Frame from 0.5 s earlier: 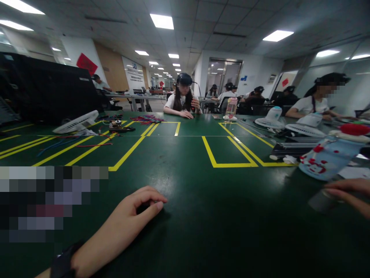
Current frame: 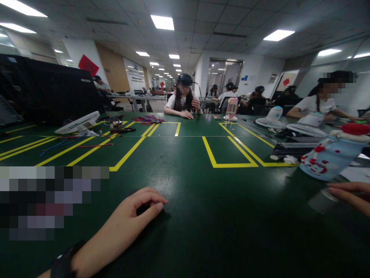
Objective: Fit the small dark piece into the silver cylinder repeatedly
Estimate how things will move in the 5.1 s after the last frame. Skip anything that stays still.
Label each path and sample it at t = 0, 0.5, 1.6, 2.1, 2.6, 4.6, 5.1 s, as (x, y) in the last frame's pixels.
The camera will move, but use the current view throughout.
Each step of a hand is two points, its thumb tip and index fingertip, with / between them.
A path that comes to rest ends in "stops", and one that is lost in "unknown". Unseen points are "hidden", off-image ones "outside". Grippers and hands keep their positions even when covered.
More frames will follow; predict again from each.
silver cylinder: (323, 202) (272, 188) (207, 204) (210, 204) (318, 192) (313, 193) (204, 199)
small dark ring-shaped piece: hidden hidden (207, 196) (193, 210) (194, 211) hidden (203, 195)
left hand: (163, 203)/(168, 206) (165, 203)/(169, 206) (204, 193)/(206, 196) (191, 209)/(197, 198) (163, 201)/(167, 198) (167, 202)/(170, 197) (169, 201)/(172, 195)

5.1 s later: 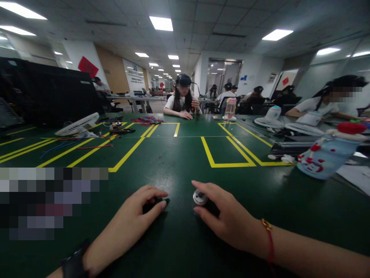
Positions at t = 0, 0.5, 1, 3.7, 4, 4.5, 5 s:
silver cylinder: (200, 198) (204, 199) (262, 182) (311, 189) (242, 186) (201, 196) (203, 197)
small dark ring-shaped piece: (200, 195) (197, 202) (194, 209) hidden hidden (201, 191) (198, 198)
left hand: (167, 201)/(170, 195) (195, 191)/(199, 192) (168, 199)/(173, 193) (156, 203)/(159, 206) (158, 203)/(161, 205) (190, 193)/(193, 185) (194, 198)/(195, 201)
right hand: (198, 214)/(193, 181) (202, 214)/(203, 195) (255, 186)/(263, 175) (309, 186)/(311, 177) (248, 190)/(239, 172) (200, 212)/(202, 182) (204, 212)/(198, 185)

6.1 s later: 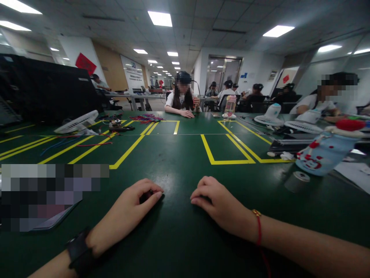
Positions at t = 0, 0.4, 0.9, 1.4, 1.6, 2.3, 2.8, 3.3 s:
silver cylinder: (297, 182) (297, 182) (297, 182) (297, 182) (297, 182) (205, 193) stops
left hand: (163, 192)/(166, 193) (164, 194)/(167, 195) (164, 195)/(167, 196) (164, 196)/(167, 196) (164, 196)/(167, 196) (163, 195)/(165, 196) (200, 188)/(205, 189) (194, 200)/(197, 201)
right hand: (197, 199)/(194, 196) (296, 167)/(296, 168) (304, 168)/(305, 170) (300, 171)/(301, 171) (302, 171)/(305, 168) (221, 196)/(215, 179) (202, 209)/(200, 180) (206, 206)/(201, 187)

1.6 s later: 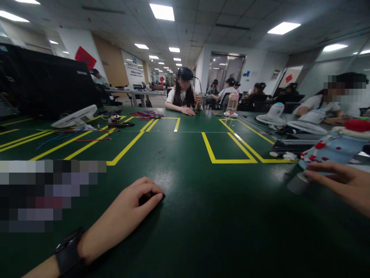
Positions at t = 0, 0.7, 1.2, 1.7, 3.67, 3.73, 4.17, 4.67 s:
silver cylinder: (298, 183) (206, 193) (203, 194) (204, 194) (307, 188) (307, 188) (251, 191) (202, 194)
left hand: (163, 195)/(166, 196) (162, 195)/(164, 195) (201, 188)/(206, 189) (194, 200)/(197, 201) (163, 196)/(167, 196) (163, 196)/(167, 196) (164, 195)/(167, 197) (176, 192)/(179, 189)
right hand: (306, 173)/(310, 169) (223, 196)/(217, 179) (202, 210)/(201, 180) (206, 207)/(202, 186) unknown

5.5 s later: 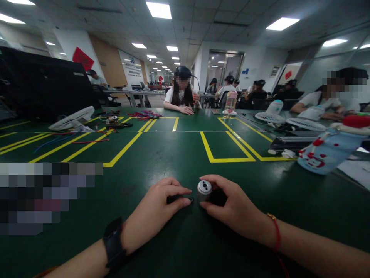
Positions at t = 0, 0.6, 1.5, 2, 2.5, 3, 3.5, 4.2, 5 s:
silver cylinder: (204, 192) (299, 185) (299, 185) (299, 185) (254, 188) (200, 192) (202, 191) (304, 181) (303, 182)
small dark ring-shaped piece: (191, 201) (191, 201) hidden hidden hidden (201, 187) (197, 192) (192, 201) hidden
left hand: (189, 199)/(194, 195) (160, 197)/(162, 195) (160, 198)/(164, 197) (159, 199)/(164, 197) (160, 199)/(164, 197) (163, 199)/(167, 195) (194, 185)/(196, 185) (148, 199)/(154, 189) (150, 200)/(156, 192)
right hand: (208, 204)/(203, 178) (287, 190)/(298, 168) (307, 172)/(313, 173) (307, 172)/(312, 174) unknown

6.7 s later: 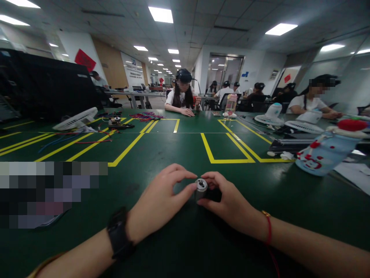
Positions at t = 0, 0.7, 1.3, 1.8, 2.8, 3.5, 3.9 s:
silver cylinder: (201, 189) (215, 185) (300, 184) (300, 184) (300, 184) (218, 189) (200, 191)
small dark ring-shaped piece: (201, 183) (193, 198) (193, 198) hidden hidden (221, 181) (200, 186)
left hand: (192, 183)/(196, 180) (185, 198)/(189, 187) (158, 199)/(162, 192) (157, 198)/(162, 192) (156, 195)/(160, 189) (158, 195)/(160, 189) (186, 187)/(189, 181)
right hand: (201, 204)/(201, 177) (218, 193)/(214, 175) (278, 187)/(289, 164) (233, 184)/(231, 183) (307, 176)/(312, 175) (224, 194)/(219, 178) (201, 207)/(200, 181)

